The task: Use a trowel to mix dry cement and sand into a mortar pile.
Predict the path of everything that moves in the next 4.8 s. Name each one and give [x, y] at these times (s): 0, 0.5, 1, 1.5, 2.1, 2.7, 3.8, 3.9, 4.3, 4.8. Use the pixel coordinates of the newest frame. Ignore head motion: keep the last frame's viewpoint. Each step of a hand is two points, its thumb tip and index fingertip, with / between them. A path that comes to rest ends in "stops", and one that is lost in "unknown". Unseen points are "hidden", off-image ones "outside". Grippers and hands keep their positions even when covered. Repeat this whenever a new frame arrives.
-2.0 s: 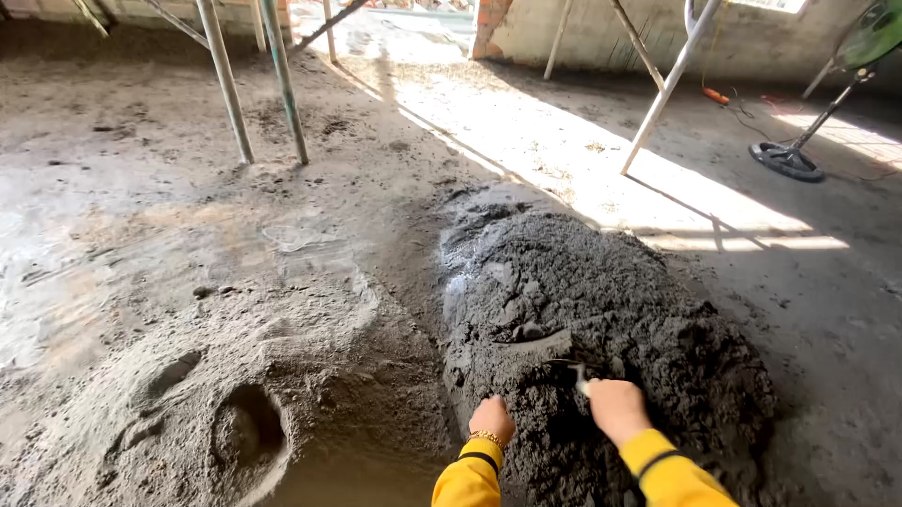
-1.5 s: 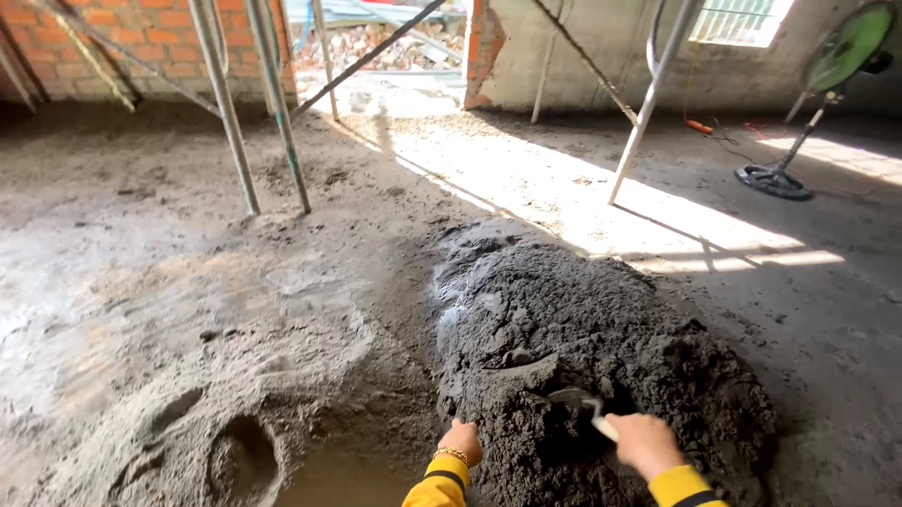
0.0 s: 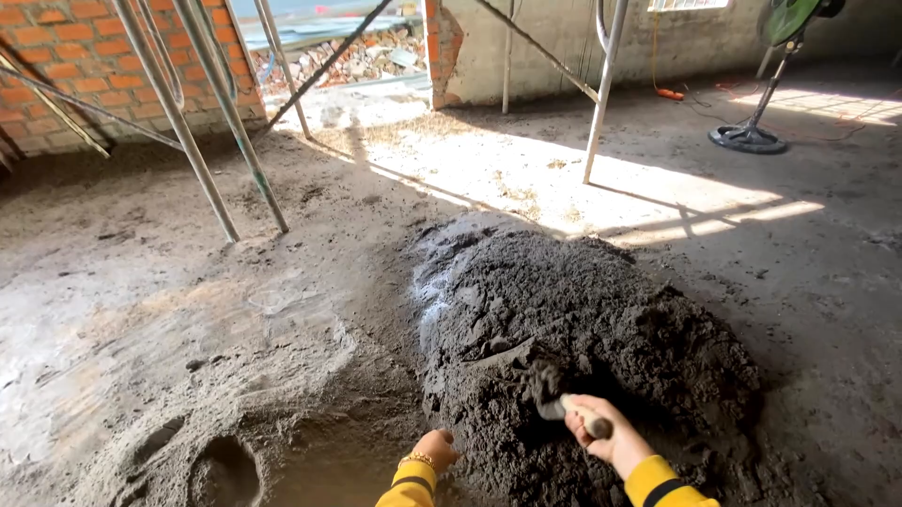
wooden-handled trowel: [564, 404] [592, 367] [574, 414] [571, 399] [565, 351] [524, 424] [523, 409] [528, 407] [533, 362] [525, 405]
left hand: [459, 459]/[455, 444] [455, 456]/[455, 442] [453, 477]/[451, 466] [444, 461]/[445, 454] [450, 461]/[447, 449] [448, 471]/[445, 464] [455, 457]/[450, 446] [466, 449]/[466, 439] [461, 449]/[452, 444] [453, 456]/[453, 451]
right hand: [573, 398]/[565, 402] [602, 407]/[591, 371] [579, 434]/[577, 437] [578, 395]/[571, 398] [585, 397]/[585, 360] [561, 460]/[536, 424] [550, 422]/[558, 422] [560, 423]/[568, 423] [555, 393]/[557, 396] [557, 420]/[565, 418]

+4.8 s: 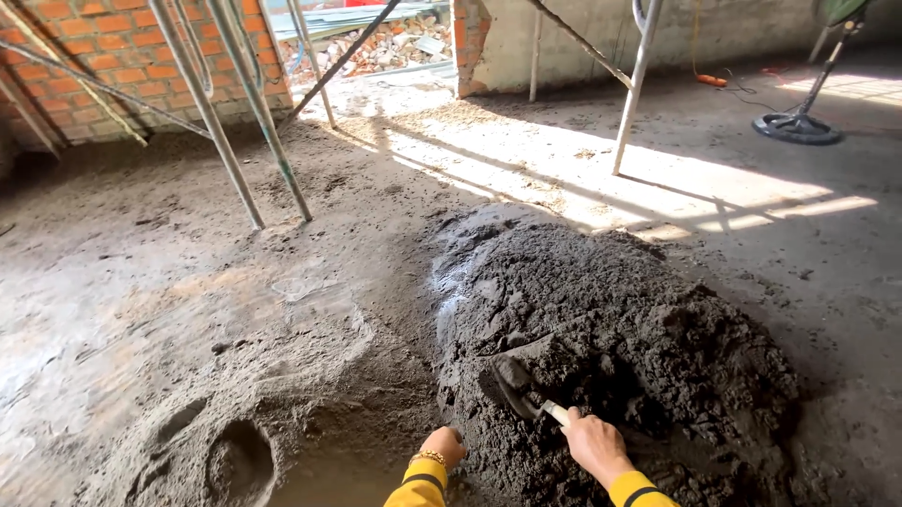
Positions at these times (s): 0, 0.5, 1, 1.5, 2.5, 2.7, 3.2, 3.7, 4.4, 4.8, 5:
wooden-handled trowel: [536, 406] [508, 391] [562, 385] [551, 404] [551, 414] [566, 412] [547, 378] [540, 437] [597, 354] [583, 403] [559, 413]
left hand: [461, 453]/[462, 447] [466, 450]/[464, 449] [462, 453]/[465, 452] [464, 463]/[454, 455] [455, 465]/[451, 460] [460, 460]/[463, 457] [469, 415]/[473, 410] [485, 443]/[484, 434] [588, 360]/[590, 368] [573, 445]/[571, 433] [540, 404]/[556, 408]
right hand: [568, 423]/[577, 420] [535, 411]/[538, 407] [583, 408]/[588, 419] [583, 418]/[590, 414] [591, 430]/[592, 418] [599, 431]/[604, 428] [567, 397]/[572, 408] [573, 447]/[578, 443] [564, 349]/[582, 328] [583, 398]/[581, 393] [544, 416]/[544, 415]

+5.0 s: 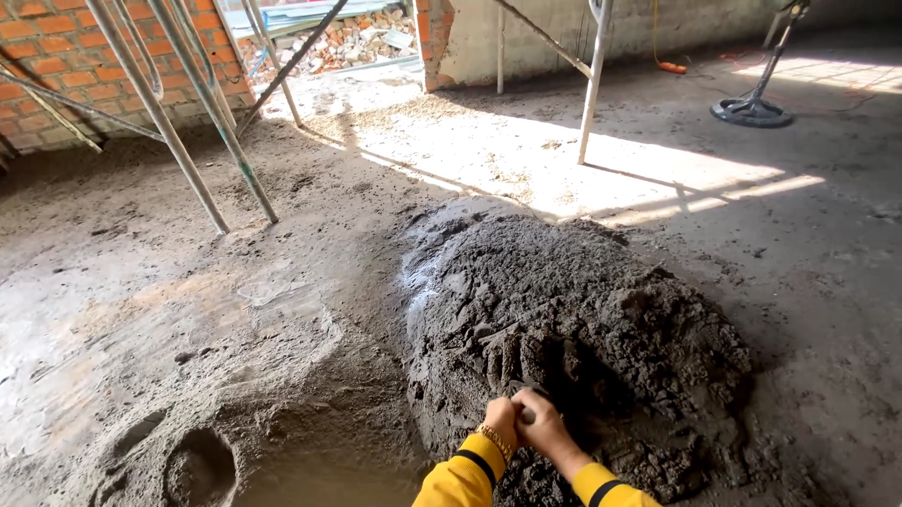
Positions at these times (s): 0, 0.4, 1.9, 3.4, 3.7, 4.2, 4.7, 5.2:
wooden-handled trowel: [527, 408] [554, 354] [504, 398] [470, 361] [509, 453] [561, 434] [573, 409] [496, 474]
left hand: [511, 401]/[526, 404] [529, 354]/[548, 364] [479, 398]/[493, 403] [510, 375]/[515, 389] [489, 415]/[486, 428] [463, 418]/[466, 427] [495, 403]/[501, 406] [389, 405]/[393, 404]
right hand: [513, 413]/[513, 412] [530, 353]/[539, 352] [501, 403]/[491, 398] [518, 426]/[515, 399] [543, 472]/[548, 454] [595, 442]/[605, 439] [605, 431]/[616, 446] [533, 479]/[538, 467]

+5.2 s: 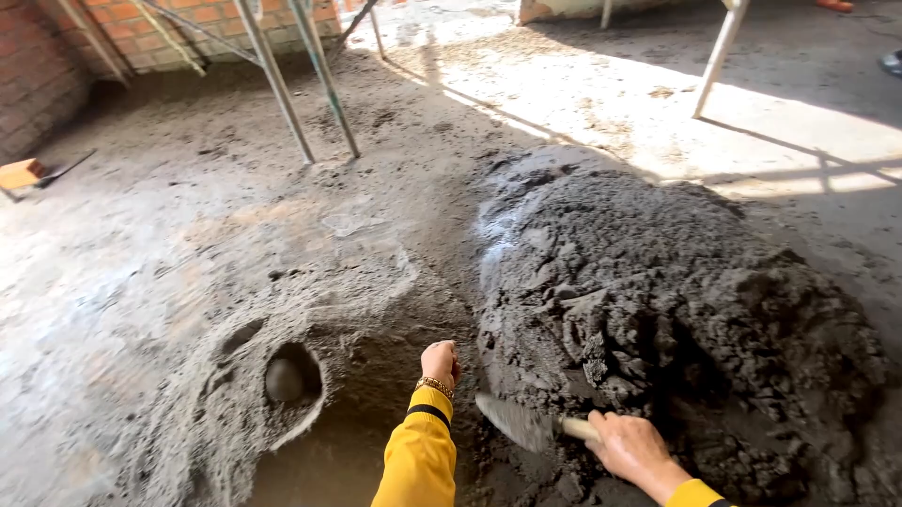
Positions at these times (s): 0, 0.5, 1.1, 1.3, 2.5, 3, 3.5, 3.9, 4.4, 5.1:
wooden-handled trowel: [552, 427] [491, 383] [338, 391] [350, 386] [380, 362] [363, 328] [335, 357] [402, 298] [415, 343] [436, 298]
left hand: [449, 344]/[452, 344] [443, 324]/[448, 320] [439, 271]/[438, 259] [436, 264]/[439, 253] [327, 448]/[333, 449] [359, 417]/[366, 410] [322, 445]/[328, 431] [363, 410]/[368, 405] [356, 426]/[361, 418] [362, 418]/[369, 409]
right hand: [591, 438]/[599, 428] [508, 417]/[519, 396] [357, 425]/[362, 423] [375, 420]/[375, 398] [403, 395]/[398, 365] [403, 350]/[388, 327] [375, 379]/[357, 353] [429, 328]/[422, 302] [428, 372]/[426, 366] [452, 328]/[448, 305]

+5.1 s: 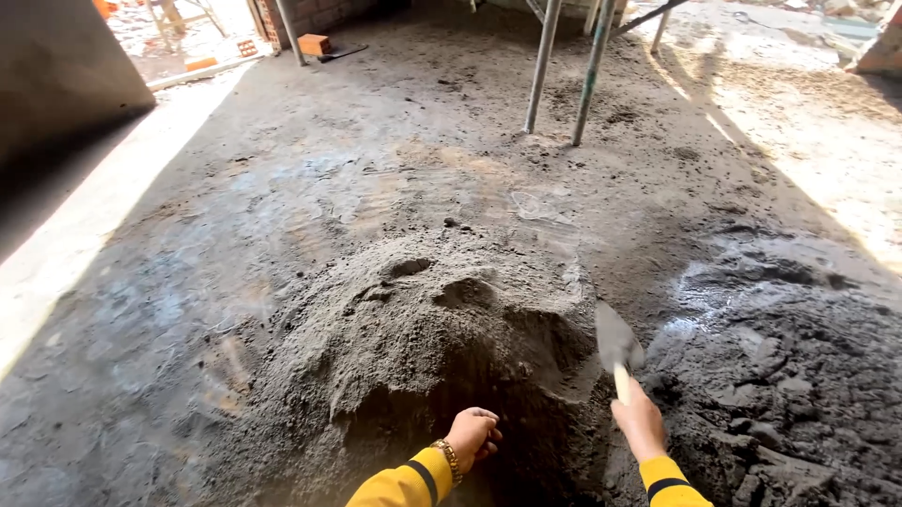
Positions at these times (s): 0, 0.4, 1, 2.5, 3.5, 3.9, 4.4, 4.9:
wooden-handled trowel: [619, 361] [591, 400] [539, 348] [591, 359] [551, 342] [657, 411] [636, 407] [636, 403]
left hand: [488, 424]/[497, 419] [480, 428]/[489, 424] [501, 436]/[510, 425] [507, 384]/[511, 385] [516, 438]/[523, 434] [546, 448]/[553, 448] [523, 450]/[532, 450] [522, 454]/[531, 456]
right hand: [620, 403]/[627, 375] [583, 431]/[585, 422] [569, 391]/[553, 354] [604, 412]/[606, 371] [595, 386]/[578, 351] [671, 456]/[679, 437] [651, 446]/[638, 414] [655, 437]/[652, 405]

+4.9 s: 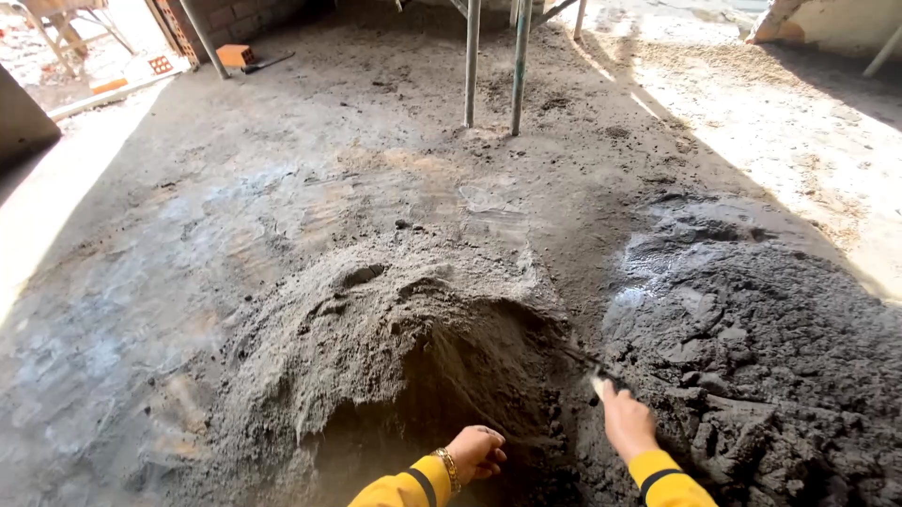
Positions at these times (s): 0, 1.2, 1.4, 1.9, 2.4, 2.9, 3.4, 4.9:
wooden-handled trowel: [596, 375] [483, 347] [490, 361] [492, 357] [465, 378] [540, 360] [515, 392] [461, 357]
left hand: [496, 442]/[504, 442] [507, 435]/[515, 430] [511, 435]/[521, 431] [506, 363]/[512, 386] [478, 383]/[494, 398] [565, 384]/[567, 396] [526, 425]/[536, 440] [447, 406]/[460, 416]
right hand: [616, 404]/[610, 374] [537, 366]/[511, 344] [505, 368]/[521, 396] [529, 380]/[531, 368] [485, 406]/[486, 395] [577, 417]/[585, 418] [567, 442]/[558, 430] [468, 408]/[476, 374]

